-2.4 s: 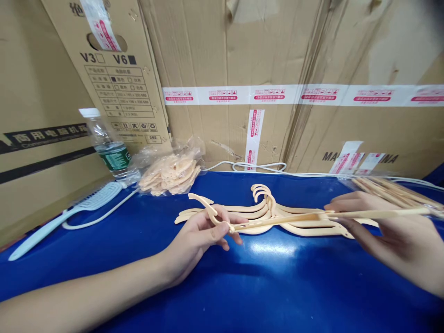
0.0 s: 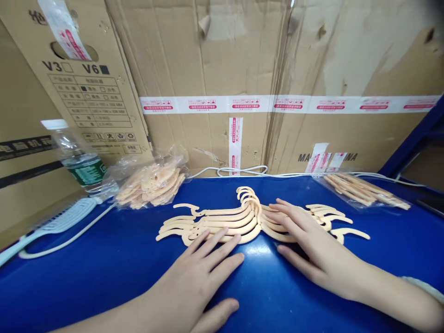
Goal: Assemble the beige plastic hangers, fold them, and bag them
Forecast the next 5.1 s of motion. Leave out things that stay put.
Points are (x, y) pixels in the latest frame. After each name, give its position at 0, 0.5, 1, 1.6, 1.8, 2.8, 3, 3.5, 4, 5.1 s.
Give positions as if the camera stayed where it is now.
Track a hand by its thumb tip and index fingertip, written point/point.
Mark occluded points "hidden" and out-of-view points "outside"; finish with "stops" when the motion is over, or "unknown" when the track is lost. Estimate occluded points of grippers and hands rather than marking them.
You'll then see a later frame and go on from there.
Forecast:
beige folding plastic hanger: (259, 228) (255, 208) (251, 199) (251, 199) (251, 199) (251, 199) (251, 199) (251, 198) (252, 198) (259, 183)
beige folding plastic hanger: (258, 219) (257, 201) (252, 194) (248, 193) stops
beige folding plastic hanger: (257, 213) (256, 196) (251, 189) (247, 189) stops
beige folding plastic hanger: (255, 207) (254, 191) (250, 185) (246, 186) stops
beige folding plastic hanger: (254, 203) (253, 187) (249, 182) (246, 183) stops
left hand: (234, 304)/(249, 260) (239, 286)/(251, 237) (233, 252)/(241, 218) (220, 260)/(241, 238) (219, 259)/(241, 238) (217, 262)/(237, 239) (215, 262)/(237, 243) (212, 260)/(240, 257) (210, 249)/(231, 251) (205, 219)/(203, 206)
right hand: (280, 242)/(264, 212) (265, 219)/(262, 196) (261, 206)/(257, 187) (279, 220)/(268, 219) (281, 220)/(271, 219) (298, 208)/(286, 201) (304, 203)/(294, 197) (299, 205)/(287, 198) (295, 207)/(285, 203) (301, 198)/(296, 193)

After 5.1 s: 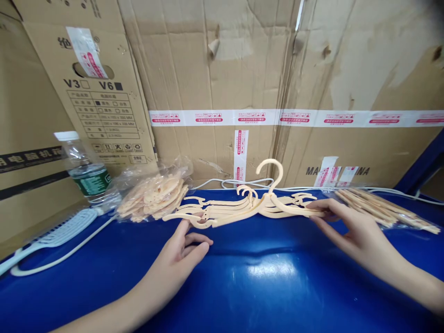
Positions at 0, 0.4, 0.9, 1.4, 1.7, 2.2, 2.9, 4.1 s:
beige folding plastic hanger: (267, 199) (252, 214) (250, 215) (248, 210) (248, 212) (251, 212) (269, 301) (259, 271)
left hand: (208, 239)/(206, 223) (215, 247)/(212, 219) (212, 243)/(216, 217) (212, 241)/(219, 224) (212, 241)/(219, 225) (213, 242)/(221, 227) (230, 255)/(229, 247) (237, 294)/(250, 261)
right hand: (314, 218)/(307, 211) (307, 232)/(297, 224) (307, 236)/(293, 227) (327, 234)/(305, 225) (327, 232)/(303, 223) (305, 228)/(296, 207) (291, 243)/(298, 237) outside/(270, 261)

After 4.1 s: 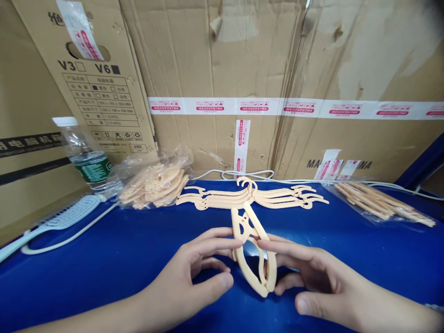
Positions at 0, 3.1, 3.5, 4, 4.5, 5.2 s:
beige folding plastic hanger: (255, 254) (234, 251) stops
beige folding plastic hanger: (253, 199) (253, 199) (253, 200) (259, 202) (265, 194) (274, 195)
left hand: (234, 274)/(247, 245) (219, 286)/(238, 267) (213, 259)/(226, 258) (212, 263)/(233, 264) (209, 255)/(227, 255) (208, 234)/(199, 206)

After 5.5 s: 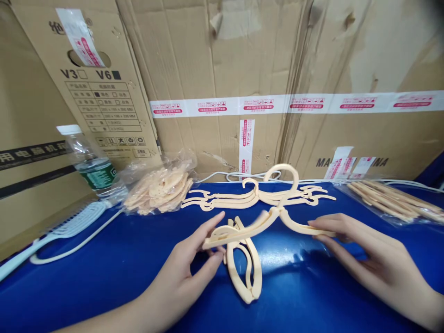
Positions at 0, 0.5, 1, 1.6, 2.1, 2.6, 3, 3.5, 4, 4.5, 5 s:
beige folding plastic hanger: (278, 211) (260, 221) (264, 226) (265, 228) (264, 232) (274, 294) (271, 281) (278, 277) (272, 270) (277, 266) (281, 245)
left hand: (221, 252)/(223, 216) (222, 241)/(226, 236) (223, 242)/(227, 239) (222, 241)/(228, 245) (225, 240)/(222, 242) (238, 256)/(233, 251) (241, 269)/(222, 255) (248, 326)/(264, 269) outside/(257, 263) outside/(275, 293) (236, 321)/(272, 313)
right hand: (325, 240)/(313, 231) (326, 244)/(307, 232) (331, 235)/(313, 223) (329, 231)/(315, 223) (321, 234)/(308, 222) (318, 271)/(305, 254) (326, 322)/(285, 272) outside/(289, 269) (281, 281)/(255, 254) (295, 292)/(265, 254) (314, 303)/(284, 250)

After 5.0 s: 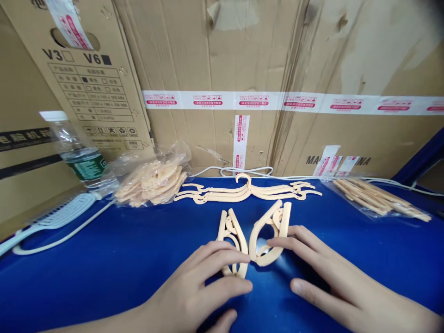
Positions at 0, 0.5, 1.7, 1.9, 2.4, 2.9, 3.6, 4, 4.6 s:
beige folding plastic hanger: (232, 240) (227, 239) (226, 230) stops
beige folding plastic hanger: (269, 234) (258, 242) (257, 236) (256, 236) (255, 233) stops
beige folding plastic hanger: (251, 192) (251, 192) (251, 192) (251, 192) (251, 192) (251, 192) (251, 192) (256, 194) (275, 171)
left hand: (224, 300)/(258, 291) (229, 308)/(253, 294) (225, 305)/(246, 273) (228, 304)/(244, 276) (226, 305)/(243, 283) (211, 244)/(218, 248) (213, 243)/(217, 249) (209, 243)/(215, 248) (203, 229)/(203, 203)
right hand: (296, 283)/(272, 238) (292, 290)/(263, 247) (292, 292)/(259, 251) (292, 294)/(260, 252) (292, 294)/(259, 249) (294, 245)/(282, 235) (294, 214)/(286, 197) (297, 213)/(290, 206) (311, 208)/(308, 204)

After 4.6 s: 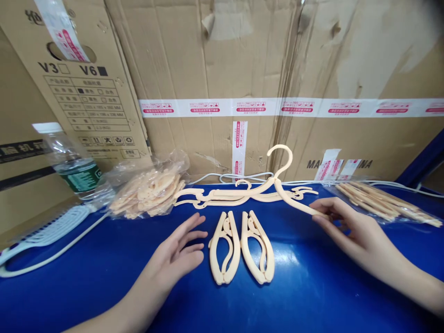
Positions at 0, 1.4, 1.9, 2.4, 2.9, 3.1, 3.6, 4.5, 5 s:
beige folding plastic hanger: (275, 179) (246, 216) (250, 223) (251, 225) (257, 302) (258, 302) (263, 274) stops
left hand: (201, 245)/(200, 215) (210, 242)/(213, 231) (214, 248)/(210, 228) (215, 247)/(209, 227) (220, 257)/(214, 241) (222, 260)/(212, 249) (227, 332)/(241, 275) outside/(245, 273) outside/(260, 281)
right hand: (315, 218)/(311, 213) (322, 239)/(304, 231) (310, 238)/(304, 220) (312, 223)/(319, 218) (305, 266)/(300, 252) (310, 324)/(280, 284) outside/(283, 277) (296, 332)/(274, 328) unknown

